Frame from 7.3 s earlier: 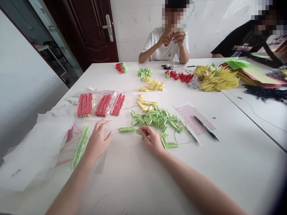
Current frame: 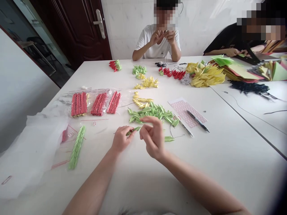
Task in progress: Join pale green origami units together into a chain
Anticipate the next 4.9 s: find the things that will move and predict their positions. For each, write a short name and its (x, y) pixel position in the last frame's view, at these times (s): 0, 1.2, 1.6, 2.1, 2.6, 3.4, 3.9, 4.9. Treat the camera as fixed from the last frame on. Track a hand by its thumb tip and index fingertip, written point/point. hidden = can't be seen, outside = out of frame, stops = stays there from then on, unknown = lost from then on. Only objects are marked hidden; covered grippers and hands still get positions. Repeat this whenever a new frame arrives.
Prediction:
pale green origami unit: hidden (139, 130) (140, 130) (139, 132) (138, 133) (139, 133) (141, 130) (145, 129)
left hand: (134, 131)/(134, 132) (132, 135)/(136, 129) (134, 134)/(136, 127) (134, 133)/(134, 133) (138, 133)/(137, 129) (140, 136)/(139, 130) (137, 132)/(136, 131) (131, 127)/(131, 126)

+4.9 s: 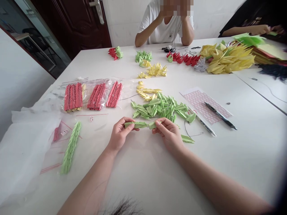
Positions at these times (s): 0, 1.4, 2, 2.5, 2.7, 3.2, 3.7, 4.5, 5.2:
pale green origami chain: (136, 125) (138, 129) (139, 133) (138, 132) (139, 132) (138, 133) (137, 130) (139, 129) (140, 130)
left hand: (135, 123)/(135, 122) (141, 129)/(140, 128) (142, 135)/(144, 133) (142, 135)/(145, 133) (142, 136)/(143, 127) (142, 135)/(143, 130) (140, 131)/(140, 127) (142, 132)/(143, 126) (144, 130)/(144, 125)
right hand: (156, 121)/(155, 124) (153, 123)/(154, 127) (152, 123)/(154, 128) (153, 122)/(154, 127) (154, 122)/(153, 126) (154, 123)/(153, 126) (154, 123)/(153, 126) (152, 125)/(151, 126) (150, 126)/(146, 126)

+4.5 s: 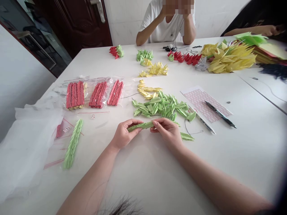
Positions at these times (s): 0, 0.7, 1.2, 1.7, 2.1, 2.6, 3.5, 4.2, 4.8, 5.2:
pale green origami chain: (140, 126) (141, 127) (140, 125) (141, 125) (141, 127) (141, 126) (145, 132) (144, 132) (134, 133) (133, 130)
left hand: (143, 129)/(143, 124) (145, 127)/(145, 122) (141, 122)/(141, 121) (145, 128)/(142, 122) (146, 130)/(144, 123) (141, 123)/(143, 123) (146, 132)/(145, 133) (143, 131)/(143, 135) (134, 116)/(142, 129) (135, 117)/(137, 131)
right hand: (153, 122)/(152, 123) (151, 123)/(147, 124) (150, 124)/(152, 128) (151, 123)/(153, 128) (147, 126)/(151, 131) (150, 123)/(150, 127) (156, 128)/(152, 129) (155, 125)/(153, 128) (156, 120)/(155, 121) (157, 121)/(159, 119)

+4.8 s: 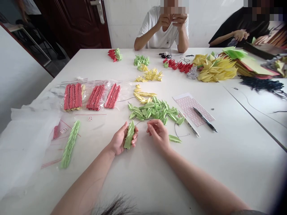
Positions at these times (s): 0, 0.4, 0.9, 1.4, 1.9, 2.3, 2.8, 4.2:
pale green origami chain: (129, 135) (128, 132) (131, 137) (131, 138) (129, 138) (132, 141) (138, 129) (134, 129)
left hand: (130, 120)/(137, 131) (130, 121)/(132, 134) (133, 123)/(136, 137) (132, 124)/(139, 137) (134, 125)/(136, 136) (138, 129)/(138, 141) (140, 134)/(144, 128) (135, 127)/(133, 126)
right hand: (149, 124)/(148, 125) (150, 124)/(152, 122) (140, 134)/(136, 129) (145, 126)/(140, 129) (142, 129)/(141, 133) (144, 126)/(141, 130) (151, 121)/(148, 126) (140, 132)/(139, 127)

